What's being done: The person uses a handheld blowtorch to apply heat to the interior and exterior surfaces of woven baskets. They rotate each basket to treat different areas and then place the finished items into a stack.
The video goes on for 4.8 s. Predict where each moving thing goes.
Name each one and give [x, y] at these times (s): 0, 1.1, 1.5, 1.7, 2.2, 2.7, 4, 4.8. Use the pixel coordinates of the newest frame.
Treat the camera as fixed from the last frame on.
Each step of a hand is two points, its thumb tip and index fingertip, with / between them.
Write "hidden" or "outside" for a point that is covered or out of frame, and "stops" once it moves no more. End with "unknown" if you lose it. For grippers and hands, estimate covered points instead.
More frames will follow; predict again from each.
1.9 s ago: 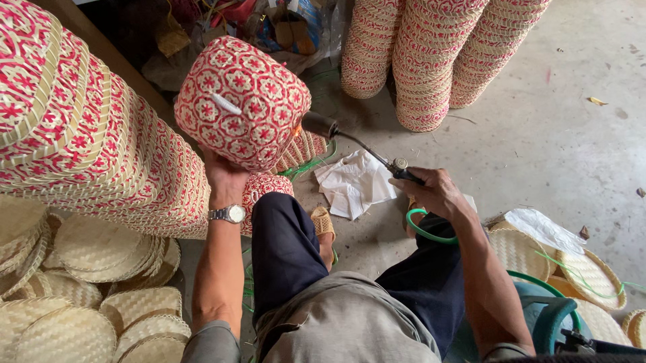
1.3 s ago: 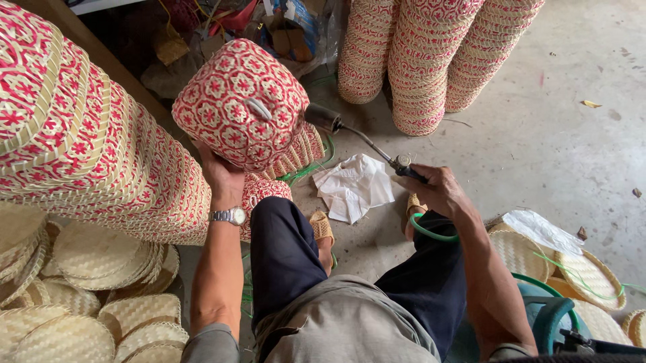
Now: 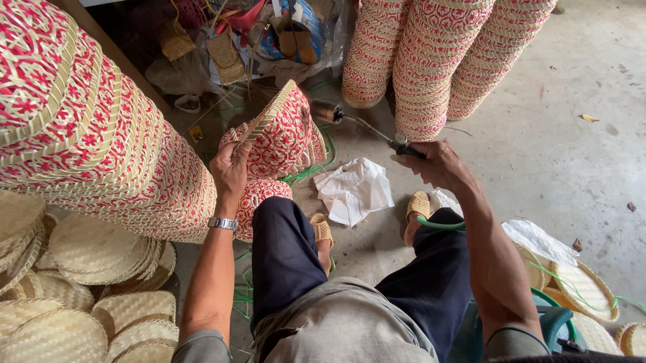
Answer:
handheld gas blowtorch: [368, 127] [349, 161] [362, 160] [376, 136] [370, 123] [339, 137] [348, 118] [346, 123]
red-patterned woven basket with white loop: [281, 131] [257, 115] [257, 111] [258, 116] [252, 119] [267, 158] [261, 192] [261, 190]
left hand: [247, 144]/[248, 152] [231, 141]/[240, 133] [224, 143]/[229, 133] [219, 145]/[224, 137] [221, 152]/[228, 142] [231, 177]/[236, 166] [263, 182]/[244, 172] [264, 182]/[261, 171]
right hand: [397, 161]/[408, 169] [388, 195]/[394, 197] [402, 191]/[401, 191] [409, 177]/[414, 185] [399, 167]/[403, 171] [380, 163]/[385, 166] [376, 151]/[381, 155] [372, 151]/[376, 154]

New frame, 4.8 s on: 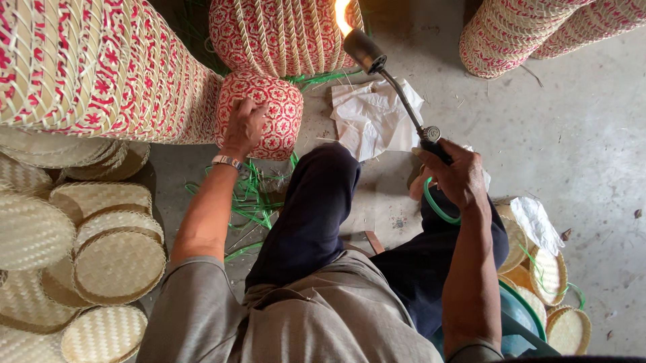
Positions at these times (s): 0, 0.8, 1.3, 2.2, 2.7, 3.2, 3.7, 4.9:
handheld gas blowtorch: [401, 96] [419, 71] [432, 56] [471, 61] [525, 73] [451, 125] [378, 134] [363, 159]
red-patterned woven basket with white loop: [260, 115] [254, 124] [238, 125] stops
red-patterned woven basket with white loop: hidden hidden hidden [398, 129] [435, 97] [322, 22] [212, 89] [152, 87]
short stack of nested red-patterned baskets: [287, 35] [287, 35] [272, 30] [339, 87] [329, 103] stops
left hand: [267, 119]/[266, 103] [292, 119]/[280, 89] [353, 64]/[361, 51] [385, 171]/[380, 169] [416, 129]/[421, 124] [293, 45]/[294, 29] [137, 81]/[138, 70] [41, 125]/[64, 95]
right hand: [421, 152]/[424, 154] [427, 133]/[432, 140] [436, 118]/[440, 121] [453, 128]/[461, 137] [498, 139]/[499, 142] [473, 196]/[476, 193] [416, 212]/[421, 202] [412, 225]/[419, 229]

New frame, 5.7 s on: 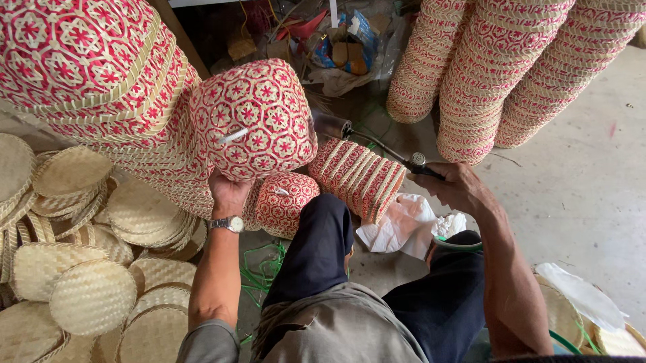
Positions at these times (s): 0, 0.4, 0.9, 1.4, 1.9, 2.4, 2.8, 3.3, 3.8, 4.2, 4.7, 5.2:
handheld gas blowtorch: [376, 142] [377, 140] [378, 149] [356, 168] [390, 151] [395, 149] [408, 134] [407, 126] [403, 131] [399, 146] [400, 147] [374, 131]
red-patterned woven basket with white loop: [253, 119] [257, 115] [259, 101] [271, 106] [276, 104] [274, 104] [285, 114] [297, 127] [299, 127] [296, 119] [302, 121] [315, 124]
left hand: [220, 157]/[232, 144] [226, 152]/[237, 138] [229, 145]/[241, 132] [247, 149]/[257, 136] [239, 144]/[250, 129] [228, 141]/[240, 128] [229, 137]/[238, 131] [242, 135]/[245, 143] [250, 136]/[253, 147] [246, 136]/[251, 143] [254, 143]/[258, 149] [286, 150]/[294, 154]
right hand: [416, 178]/[419, 182] [414, 178]/[419, 182] [408, 187]/[411, 186] [390, 200]/[395, 196] [417, 191]/[419, 198] [423, 188]/[431, 205] [438, 176]/[446, 196] [443, 164]/[456, 185] [434, 166]/[448, 184] [429, 177]/[444, 195] [429, 176]/[444, 193] [407, 169]/[417, 177]

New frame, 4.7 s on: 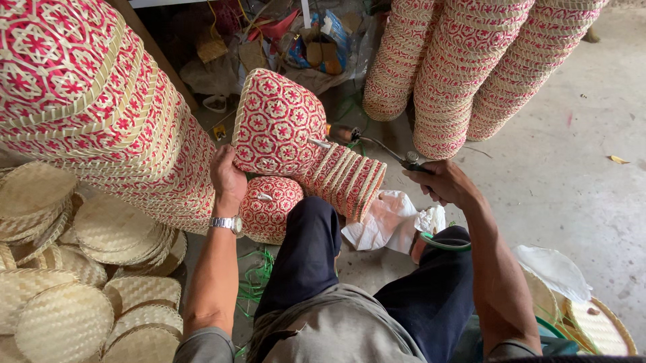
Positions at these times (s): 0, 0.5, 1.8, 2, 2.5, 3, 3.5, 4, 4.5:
handheld gas blowtorch: [378, 145] [351, 130] [364, 152] [345, 163] [390, 146] [389, 133] [384, 130] [359, 105] [373, 101]
red-patterned woven basket with white loop: [278, 123] [291, 126] [268, 116] [273, 114] [272, 114] [287, 131] [273, 112] [302, 125] [306, 125]
left hand: [230, 148]/[234, 155] [264, 154]/[271, 157] [235, 148]/[242, 137] [236, 149]/[242, 139] [218, 145]/[224, 139] [250, 149]/[252, 145] [274, 168]/[280, 162] [299, 188]/[302, 179] [318, 197]/[317, 180]
right hand: [406, 171]/[422, 188] [385, 166]/[395, 173] [389, 189]/[395, 187] [386, 195]/[391, 191] [419, 186]/[429, 205] [420, 172]/[431, 190] [413, 168]/[426, 183] [380, 145]/[391, 153] [373, 151]/[390, 165]

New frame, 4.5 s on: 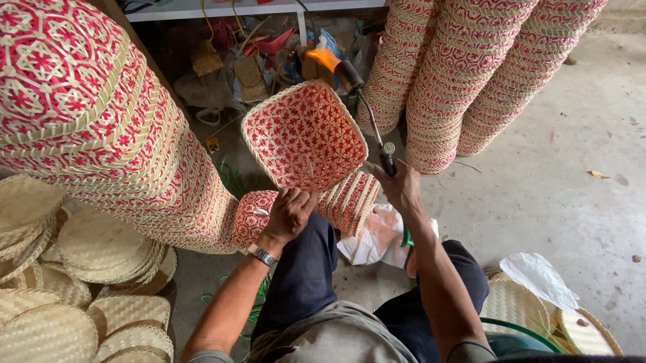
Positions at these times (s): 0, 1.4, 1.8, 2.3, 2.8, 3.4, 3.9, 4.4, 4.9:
handheld gas blowtorch: [370, 116] [319, 156] [321, 158] [317, 145] [314, 167] [305, 185] [325, 176] [345, 172] [347, 183]
red-patterned woven basket with white loop: [304, 137] [302, 151] [292, 152] [283, 152] [281, 142] [275, 136] [262, 134] stops
left hand: [314, 209]/[313, 192] [278, 183]/[275, 178] [275, 187]/[271, 183] [272, 189]/[261, 180] [273, 185]/[262, 177] [262, 182]/[259, 182] [251, 180]/[250, 185] [253, 177]/[244, 178] [250, 175]/[244, 176]
right hand: [370, 164]/[386, 178] [341, 198]/[344, 191] [347, 192]/[352, 187] [339, 186]/[347, 185] [335, 195]/[339, 191] [337, 205]/[338, 200] [350, 209]/[357, 203] [371, 209]/[379, 206] [379, 213]/[383, 208]

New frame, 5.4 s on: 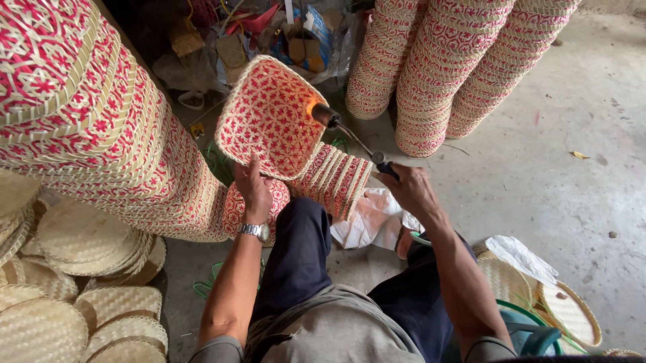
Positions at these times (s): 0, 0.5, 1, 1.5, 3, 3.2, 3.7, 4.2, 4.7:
handheld gas blowtorch: [354, 139] [370, 157] [323, 149] [319, 147] [378, 126] [379, 128] [371, 128] [371, 135] [384, 95]
red-patterned woven basket with white loop: [272, 117] [274, 120] [307, 132] [298, 125] [256, 184] [255, 179] [250, 187] [254, 194] [254, 194]
left hand: [252, 154]/[250, 153] [249, 149]/[249, 145] [269, 150]/[272, 153] [263, 155]/[270, 155] [263, 170]/[259, 163] [246, 168]/[243, 165] [253, 183]/[242, 175] [264, 199]/[239, 185] [271, 243]/[256, 231]
right hand: [376, 173]/[387, 175] [391, 192]/[398, 195] [350, 177]/[356, 175] [346, 181]/[350, 175] [386, 168]/[394, 181] [386, 168]/[393, 180] [379, 167]/[386, 178] [383, 173]/[386, 180] [389, 132]/[391, 142]

